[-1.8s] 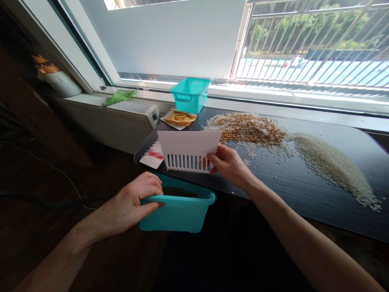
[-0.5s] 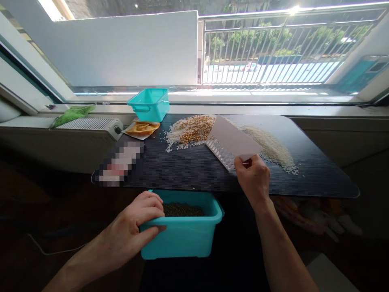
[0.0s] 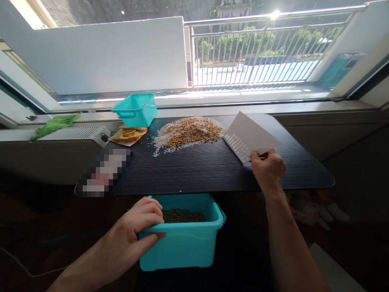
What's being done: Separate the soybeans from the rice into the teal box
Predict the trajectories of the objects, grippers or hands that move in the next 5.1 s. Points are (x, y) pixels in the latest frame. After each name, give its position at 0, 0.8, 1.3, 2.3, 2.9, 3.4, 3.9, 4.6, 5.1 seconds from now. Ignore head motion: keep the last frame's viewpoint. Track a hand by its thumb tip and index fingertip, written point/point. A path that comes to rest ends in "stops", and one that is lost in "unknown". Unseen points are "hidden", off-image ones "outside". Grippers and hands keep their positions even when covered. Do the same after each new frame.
teal box with green beans: (181, 229) (203, 228) (208, 230) (202, 229) (185, 223) (181, 223) (186, 226) (193, 226) (209, 254)
white slotted plastic scraper: (249, 140) (240, 146) (238, 159) (229, 137) (193, 168) (218, 148) (221, 138) (213, 118) (235, 94)
left hand: (158, 228)/(160, 238) (177, 229)/(180, 238) (184, 229)/(188, 237) (175, 229)/(181, 235) (158, 226)/(164, 233) (156, 226)/(160, 233) (158, 230)/(162, 237) (172, 227)/(171, 235) (167, 284)/outside
right hand: (254, 151)/(257, 155) (250, 158)/(254, 162) (254, 167)/(257, 169) (241, 142)/(242, 143) (214, 170)/(215, 171) (228, 157)/(231, 160) (233, 145)/(234, 147) (226, 106)/(225, 106) (249, 87)/(249, 89)

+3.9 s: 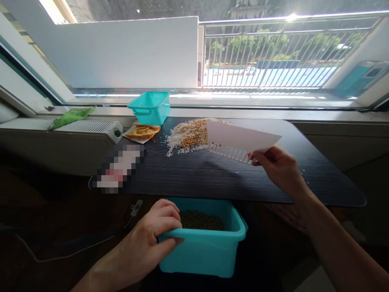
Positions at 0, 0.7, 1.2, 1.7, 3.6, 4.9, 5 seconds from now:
teal box with green beans: (202, 234) (210, 235) (235, 273) (193, 183) (190, 189) (184, 197) (184, 197)
white slotted plastic scraper: (239, 143) (233, 121) (265, 99) (272, 143) (233, 139) (194, 133) (194, 134)
left hand: (172, 235)/(177, 243) (188, 234)/(187, 243) outside (172, 207)/(178, 211) (155, 174)/(152, 168) (146, 179)/(142, 173) (147, 179)/(142, 173)
right hand: (253, 152)/(254, 153) (249, 109)/(248, 109) (283, 91)/(281, 94) (273, 127)/(271, 132) (242, 137)/(237, 142) (206, 131)/(202, 134) (206, 131)/(202, 135)

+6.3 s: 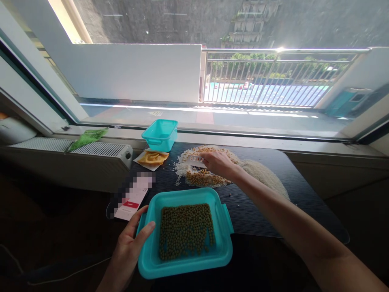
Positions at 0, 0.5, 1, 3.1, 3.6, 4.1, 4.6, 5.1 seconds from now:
teal box with green beans: (186, 232) (188, 232) (182, 272) (219, 277) (223, 278) (224, 278) (225, 279) (234, 280)
white slotted plastic scraper: (198, 163) (182, 165) (184, 169) (223, 232) (218, 168) (219, 171) (219, 174) (224, 171)
left hand: (155, 219)/(147, 205) (156, 217)/(148, 205) (135, 251)/(137, 233) (195, 241)/(191, 237) (197, 242)/(196, 233) (199, 240)/(196, 234) (199, 241)/(196, 233) (206, 243)/(203, 233)
right hand: (206, 160)/(201, 160) (191, 162)/(186, 164) (194, 166)/(189, 168) (243, 236)/(238, 243) (226, 166)/(222, 167) (227, 171)/(223, 173) (228, 175)/(223, 176) (234, 173)/(228, 173)

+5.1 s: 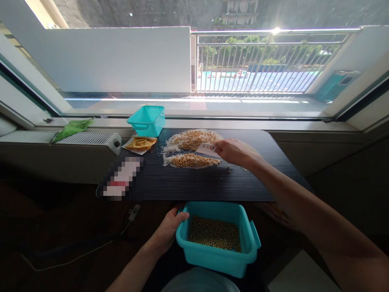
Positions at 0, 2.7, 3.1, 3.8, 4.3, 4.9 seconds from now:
teal box with green beans: (216, 238) hidden (220, 235) (220, 237) (220, 237) (188, 206)
white slotted plastic scraper: (208, 149) (231, 177) (254, 155) (258, 165) (264, 191) (270, 168)
right hand: (217, 149)/(213, 151) (238, 175)/(231, 173) (253, 158)/(250, 155) (263, 170)/(263, 167) (275, 194)/(272, 189) (282, 170)/(281, 166)

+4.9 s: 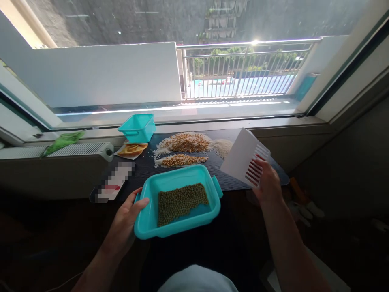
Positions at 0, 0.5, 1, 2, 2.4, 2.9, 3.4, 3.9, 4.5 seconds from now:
teal box with green beans: (179, 201) (164, 182) (166, 180) (159, 182) (167, 179) (166, 194) (211, 241) (198, 234) (194, 228)
white slotted plastic scraper: (246, 158) (224, 166) (228, 167) (193, 158) (246, 156) (239, 158) (223, 156) (221, 157) (216, 159)
left hand: (150, 197)/(146, 188) (138, 178)/(136, 173) (131, 182)/(125, 177) unknown
right hand: (254, 158)/(255, 155) (229, 162)/(225, 158) (236, 162)/(232, 155) (208, 167)/(198, 150) (240, 167)/(240, 166) (235, 167)/(237, 164) (227, 162)/(228, 162) (227, 162)/(226, 162) (221, 164)/(221, 163)

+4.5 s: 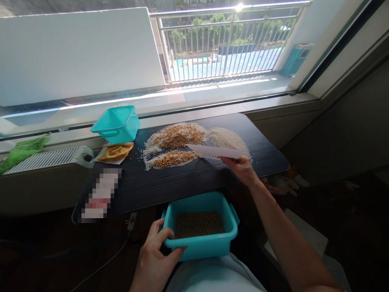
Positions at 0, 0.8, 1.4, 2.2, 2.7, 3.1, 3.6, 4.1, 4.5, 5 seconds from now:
teal box with green beans: (199, 226) (198, 225) (195, 224) (195, 223) (196, 223) (195, 223) (190, 224) stops
white slotted plastic scraper: (215, 152) (211, 176) (200, 151) (204, 155) (205, 159) (207, 164) (193, 180) (205, 152) (203, 147) (214, 147)
left hand: (177, 243)/(173, 245) (177, 238)/(173, 243) (172, 240)/(169, 242) (174, 238)/(169, 242) (174, 238)/(170, 241) (175, 237)/(170, 241) (170, 239)/(165, 243) (167, 239)/(163, 244) (167, 239)/(163, 242) (170, 236)/(165, 242)
right hand: (221, 158)/(220, 156) (219, 181)/(216, 179) (205, 158)/(204, 158) (209, 162)/(208, 162) (210, 166)/(209, 165) (212, 172)/(210, 170) (202, 182)/(199, 179) (208, 161)/(208, 160) (206, 156)/(205, 155) (217, 152)/(216, 150)

